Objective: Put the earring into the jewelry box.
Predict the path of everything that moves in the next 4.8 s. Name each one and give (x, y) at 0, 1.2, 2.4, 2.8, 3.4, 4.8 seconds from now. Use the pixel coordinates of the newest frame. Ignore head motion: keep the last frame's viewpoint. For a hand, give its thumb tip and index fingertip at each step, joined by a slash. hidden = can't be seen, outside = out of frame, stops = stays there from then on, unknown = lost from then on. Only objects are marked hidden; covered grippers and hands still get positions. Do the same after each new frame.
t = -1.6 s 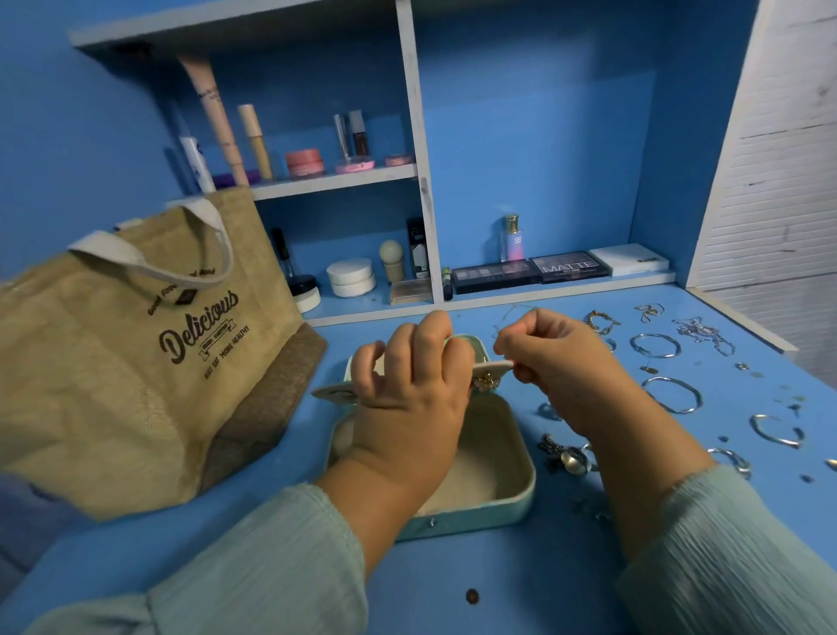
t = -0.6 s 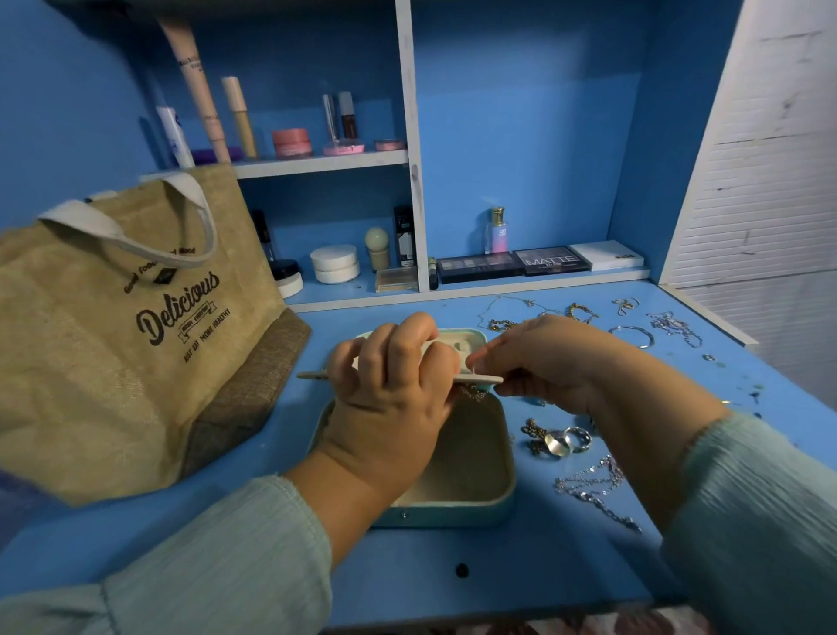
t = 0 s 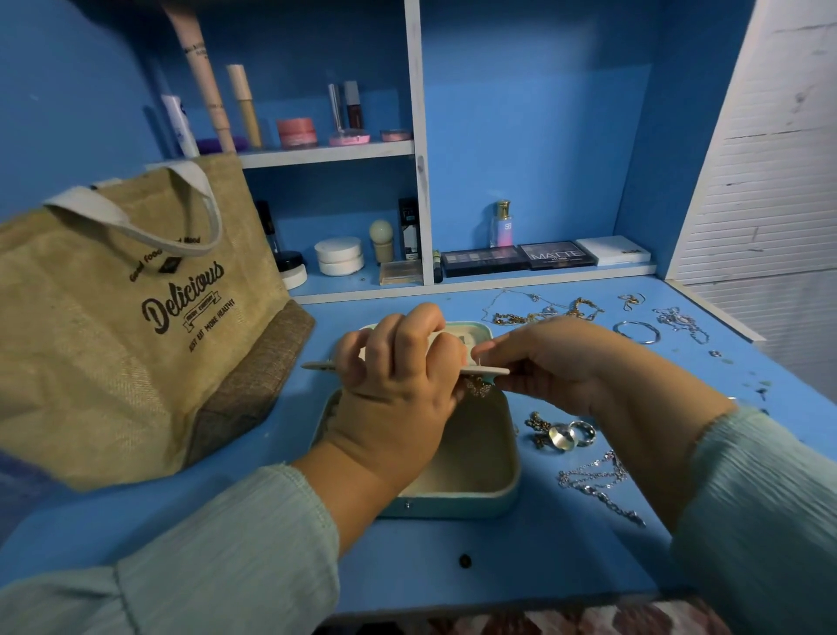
cream earring panel of the jewelry box: (407, 369) (412, 370) (408, 365) (411, 384) (411, 391) hidden
left hand: (448, 365)/(442, 349) (429, 351)/(446, 352) (466, 371)/(439, 344) (436, 408)/(447, 382) (493, 383)/(480, 391) (629, 340)/(635, 335)
right hand: (471, 358)/(471, 356) (476, 373)/(472, 376) (539, 332)/(526, 344) (610, 364)/(603, 374) (686, 409)/(684, 421) (693, 340)/(672, 334)

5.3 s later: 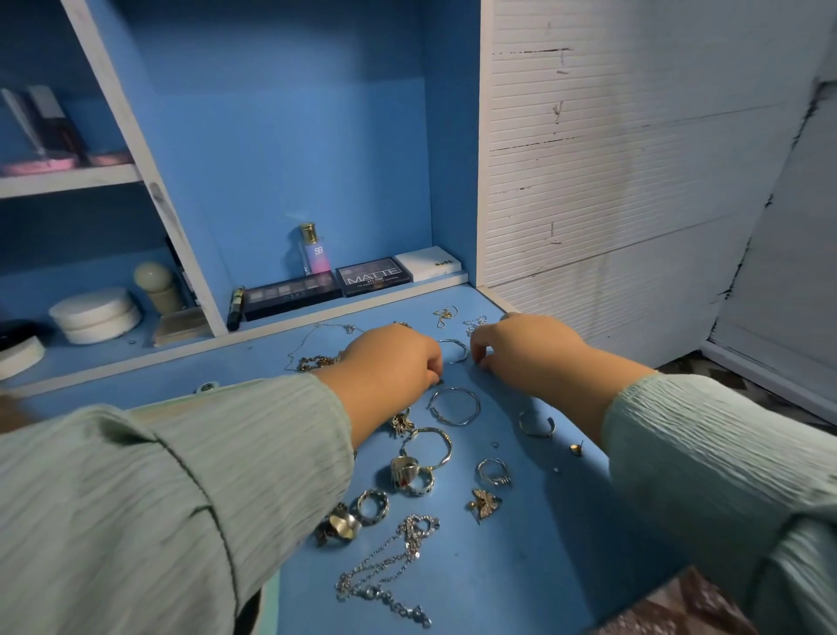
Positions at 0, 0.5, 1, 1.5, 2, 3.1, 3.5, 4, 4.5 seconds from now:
cream earring panel of the jewelry box: hidden hidden (236, 493) (236, 493) (236, 493) (172, 402) (176, 395) (165, 401) (167, 399)
small stud earring: (437, 377) (434, 375) hidden hidden hidden (175, 478) (230, 451) stops
left hand: (434, 364)/(438, 364) (429, 366)/(432, 368) (361, 376)/(380, 384) (166, 509)/(194, 487) (61, 606)/(103, 570) (194, 477)/(174, 491) (229, 443)/(239, 436) (236, 447)/(226, 445) (236, 444)/(223, 452)
right hand: (487, 351)/(477, 355) (494, 346)/(486, 352) (419, 375)/(420, 390) (232, 526)/(212, 560) (187, 545)/(170, 579) (248, 391)/(239, 401) (252, 377)/(243, 386) (258, 388)/(250, 396) (266, 390)/(255, 398)

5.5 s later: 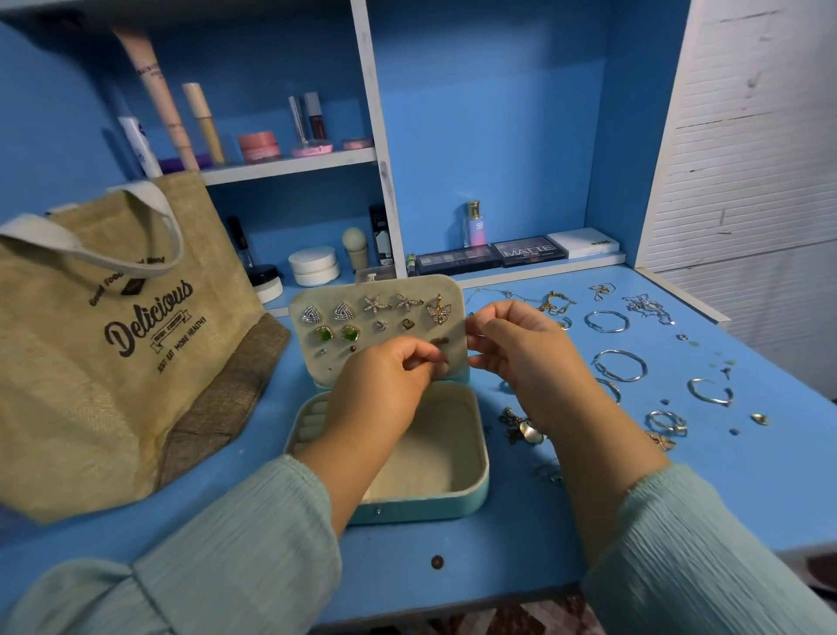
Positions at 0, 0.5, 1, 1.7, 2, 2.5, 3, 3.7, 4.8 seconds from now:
cream earring panel of the jewelry box: (379, 327) (377, 329) (381, 327) (380, 344) (381, 347) (387, 348) (389, 348) (392, 349) (385, 345)
left hand: (446, 361)/(447, 361) (442, 349)/(442, 346) (439, 366)/(407, 273) (427, 374)/(388, 289) (433, 366)/(390, 297) (409, 358)/(392, 298) (408, 355)/(391, 302) (417, 356)/(394, 303) (425, 365)/(387, 299)
right hand: (475, 320)/(476, 323) (474, 322)/(473, 325) (472, 318)/(472, 324) (466, 337)/(460, 342) (456, 357)/(446, 356) (454, 362)/(441, 361) (456, 364)/(443, 361) (452, 364)/(444, 368) (473, 347)/(465, 357)

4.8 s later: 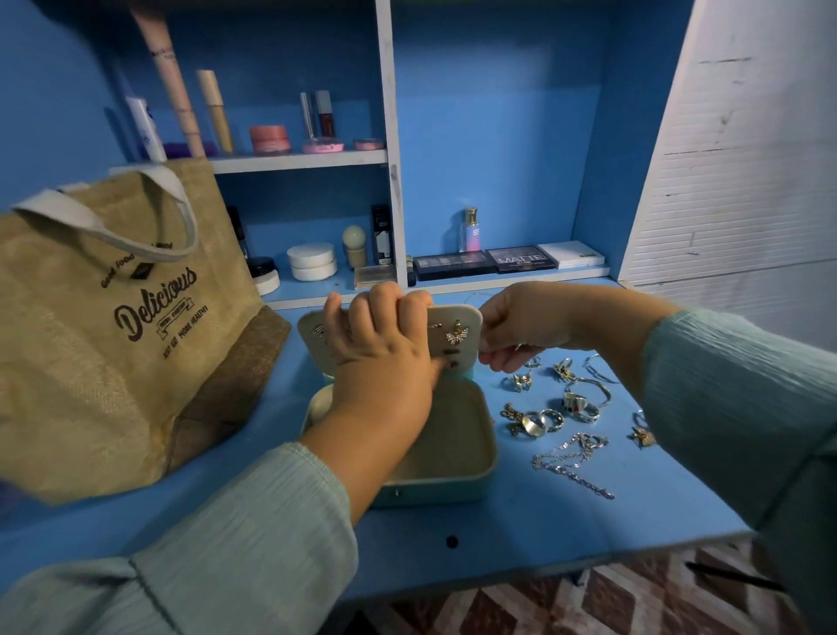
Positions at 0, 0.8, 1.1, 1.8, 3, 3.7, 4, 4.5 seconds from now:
cream earring panel of the jewelry box: (390, 342) (403, 379) (403, 387) (370, 403) stops
small dark stud earring: (702, 377) (702, 377) (702, 377) (702, 377) (702, 377) (709, 380) (725, 367) hidden
left hand: (433, 361)/(405, 297) (405, 378)/(437, 335) (418, 395)/(441, 363) (543, 391)/(542, 377) (643, 358)/(652, 354) (648, 363)/(655, 359) (660, 355)/(663, 353) (684, 351)/(688, 352)
right hand: (479, 346)/(472, 355) (495, 379)/(471, 382) (488, 397)/(468, 387) (588, 375)/(599, 396) (721, 359)/(699, 351) (716, 371)/(703, 373) (729, 361)/(720, 369) (726, 353)/(739, 376)

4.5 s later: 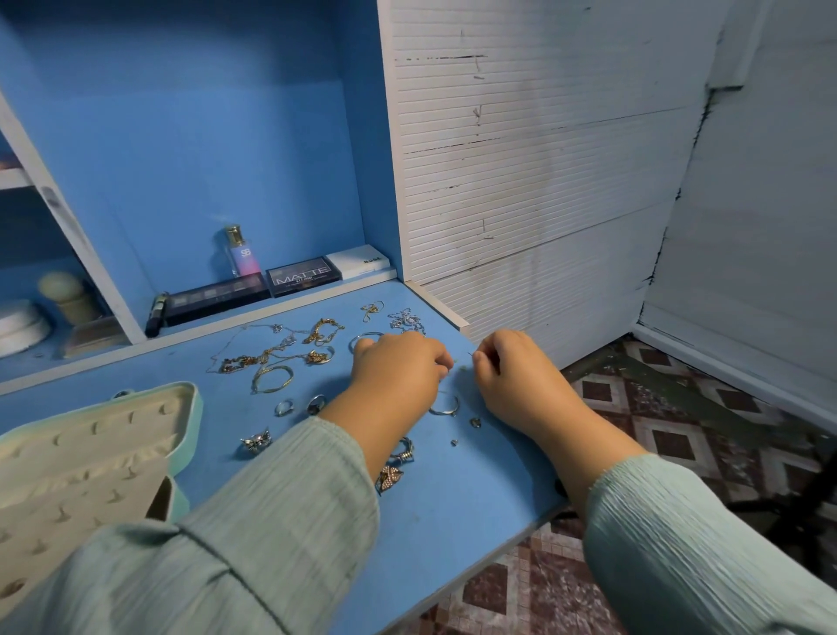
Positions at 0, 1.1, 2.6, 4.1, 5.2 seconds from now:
cream earring panel of the jewelry box: (65, 521) (65, 521) (99, 429) (139, 402) (115, 435)
small dark stud earring: hidden hidden (60, 480) (76, 466) hidden
left hand: (441, 354)/(451, 351) (366, 386)/(367, 398) outside outside (3, 441)/(17, 444)
right hand: (476, 348)/(485, 371) (412, 364)/(421, 376) (67, 475)/(53, 498) (56, 464)/(109, 459) (47, 465)/(117, 450)

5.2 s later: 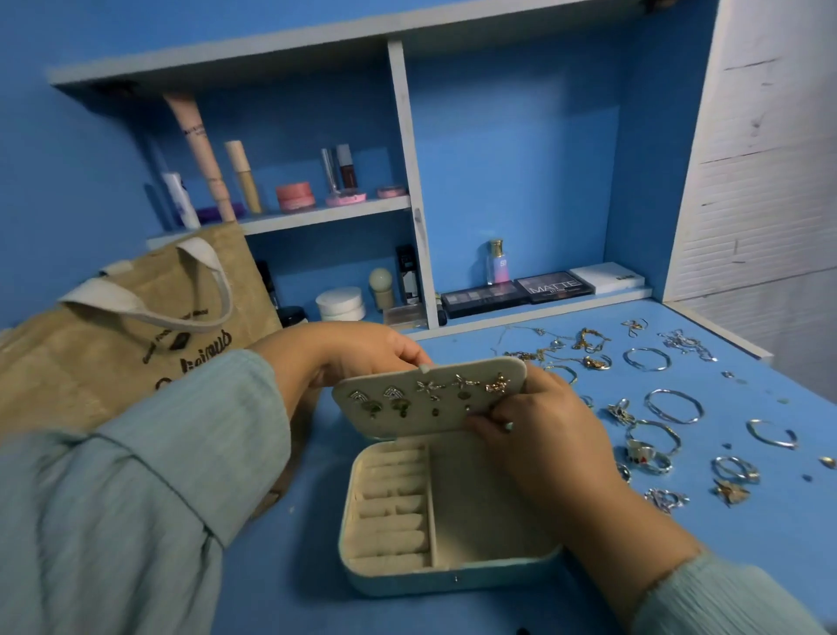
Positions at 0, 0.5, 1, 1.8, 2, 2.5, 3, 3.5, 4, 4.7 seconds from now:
cream earring panel of the jewelry box: (429, 397) (434, 404) (433, 408) stops
left hand: (424, 383)/(436, 387) (445, 400)/(452, 405) (453, 402)/(468, 404) (466, 409)/(472, 412) (463, 411)/(465, 414) (469, 403)/(476, 409) (470, 402)/(477, 410) (471, 400)/(473, 412) (468, 404)/(472, 407) (465, 394)/(469, 388)
right hand: (461, 406)/(484, 407) (459, 396)/(488, 379) (467, 440)/(513, 440) (473, 417)/(522, 438) (476, 419)/(518, 438) (476, 419)/(516, 442) (478, 418)/(521, 442) (476, 418)/(515, 439) stops

